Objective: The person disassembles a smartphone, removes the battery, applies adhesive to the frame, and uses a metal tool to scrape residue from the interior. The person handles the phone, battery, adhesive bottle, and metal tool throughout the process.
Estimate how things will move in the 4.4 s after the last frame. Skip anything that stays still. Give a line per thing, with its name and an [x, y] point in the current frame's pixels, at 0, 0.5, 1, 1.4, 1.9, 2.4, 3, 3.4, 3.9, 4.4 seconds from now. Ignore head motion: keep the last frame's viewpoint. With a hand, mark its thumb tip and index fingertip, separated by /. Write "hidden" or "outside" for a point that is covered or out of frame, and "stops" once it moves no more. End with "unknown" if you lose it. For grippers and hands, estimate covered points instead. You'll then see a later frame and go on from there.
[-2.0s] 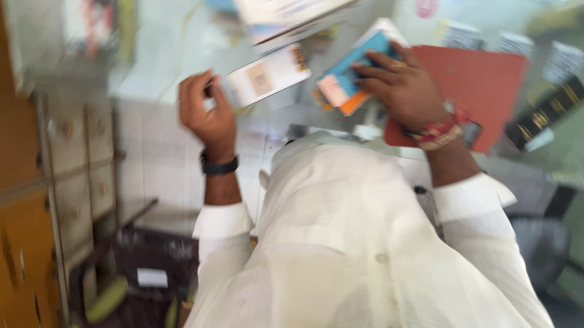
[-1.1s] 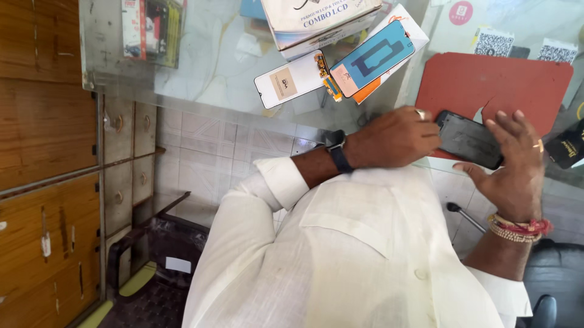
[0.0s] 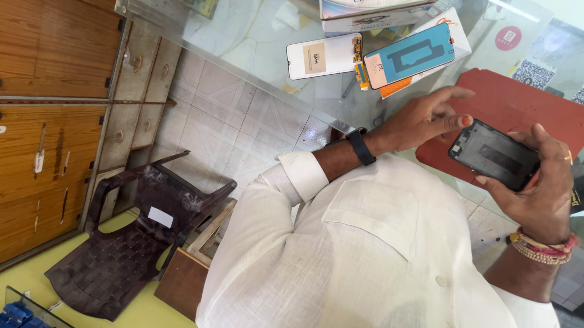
black smartphone frame: [494, 155] [480, 144] [463, 140] [483, 158] [512, 153] [501, 157] [551, 173] [555, 172] [564, 144] [558, 85]
left hand: [461, 120]/[473, 96] [444, 87]/[473, 108] [438, 78]/[446, 128] [474, 117]/[482, 133] [479, 170]/[507, 142] [468, 177]/[495, 136] [484, 176]/[534, 150] [489, 175]/[537, 157] [505, 146]/[528, 123] [511, 63]/[510, 21]
right hand: [478, 178]/[538, 127] [466, 170]/[529, 116] [475, 165]/[512, 112] [470, 165]/[493, 125] [516, 163]/[572, 140] [523, 161]/[528, 162] [540, 173]/[548, 170] [534, 171]/[542, 170] [562, 193]/outside outside

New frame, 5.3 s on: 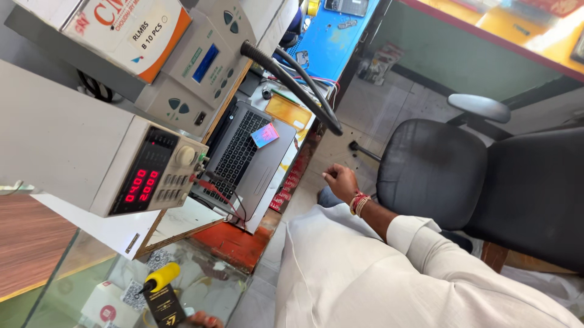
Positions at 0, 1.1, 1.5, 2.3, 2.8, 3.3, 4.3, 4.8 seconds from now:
black smartphone frame: hidden [247, 206] [256, 199] [282, 203] [299, 206] [297, 186] outside outside
metal tweezers: hidden hidden hidden hidden hidden hidden [211, 285] outside
right hand: [324, 174]/[328, 175] [306, 80]/[298, 75] [308, 81]/[300, 73] [340, 84]/[343, 86] outside outside [220, 296]/[213, 296] outside

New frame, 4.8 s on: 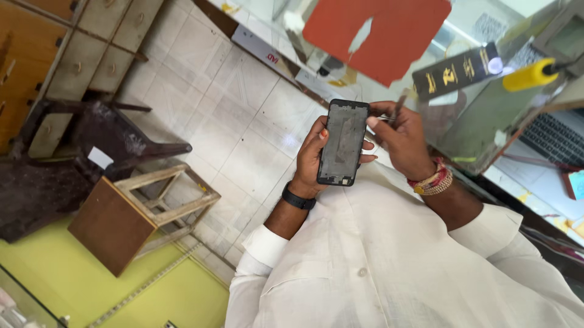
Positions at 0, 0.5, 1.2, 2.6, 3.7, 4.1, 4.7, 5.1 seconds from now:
black smartphone frame: [343, 143] [333, 82] [304, 21] [334, 30] [358, 56] stops
metal tweezers: [398, 108] [393, 62] [370, 37] [463, 75] [404, 51] [399, 50] [400, 47] [404, 51]
left hand: [324, 129]/[342, 121] [332, 65]/[341, 58] [317, 0]/[330, 7] [346, 17]/[351, 13] [376, 44]/[378, 49] stops
right hand: [375, 120]/[369, 113] [363, 61]/[359, 68] [356, 21]/[348, 15] [441, 77]/[455, 74] [396, 35]/[404, 28] stops

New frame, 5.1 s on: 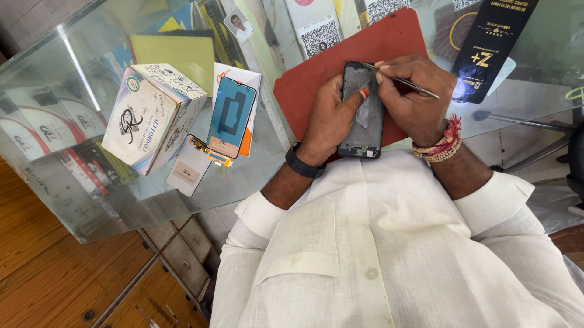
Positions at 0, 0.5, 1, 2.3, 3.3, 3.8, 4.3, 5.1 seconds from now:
black smartphone frame: [361, 110] [361, 114] [366, 113] [365, 113] [363, 114] [360, 122] stops
metal tweezers: [403, 82] [382, 66] [361, 82] [384, 69] outside [428, 28] [410, 102] [405, 104]
left hand: [364, 90]/[366, 87] [366, 95]/[360, 86] [369, 95]/[364, 84] [370, 96]/[359, 92] [365, 98]/[358, 94] [367, 103]/[370, 102] stops
right hand: [382, 74]/[385, 71] [377, 65]/[378, 60] [372, 75]/[375, 67] [380, 67]/[383, 62] [377, 11]/[386, 6] [408, 46]/[406, 51] [390, 93]/[400, 92] [384, 94]/[395, 96]

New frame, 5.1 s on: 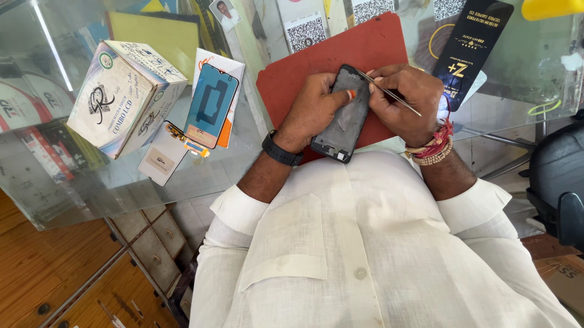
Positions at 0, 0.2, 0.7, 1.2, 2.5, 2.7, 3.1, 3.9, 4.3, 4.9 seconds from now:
metal tweezers: [391, 94] [387, 94] [388, 98] [382, 97] [374, 104] [380, 105] [378, 104] [403, 86] [366, 71] [386, 48]
right hand: [371, 82]/[381, 84] [370, 83]/[380, 85] [368, 85]/[377, 86] [366, 85]/[374, 88] [357, 92]/[365, 93] [361, 89]/[368, 93] [361, 90]/[368, 92] [387, 74]/[386, 74] [354, 70]/[352, 61] [381, 38]/[389, 48]

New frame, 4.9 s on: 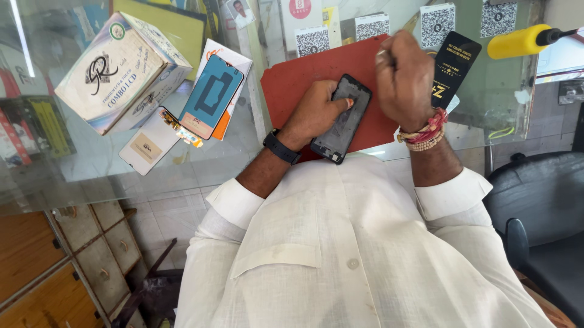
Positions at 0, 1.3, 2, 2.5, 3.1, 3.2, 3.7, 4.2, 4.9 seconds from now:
metal tweezers: [385, 58] hidden [392, 92] [389, 97] [386, 97] stops
left hand: [352, 101]/[351, 103] [350, 104]/[348, 92] stops
right hand: [382, 49]/[388, 58] [381, 91]/[379, 81] [366, 82]/[372, 74] [367, 87]/[372, 84] [362, 85]/[366, 82] stops

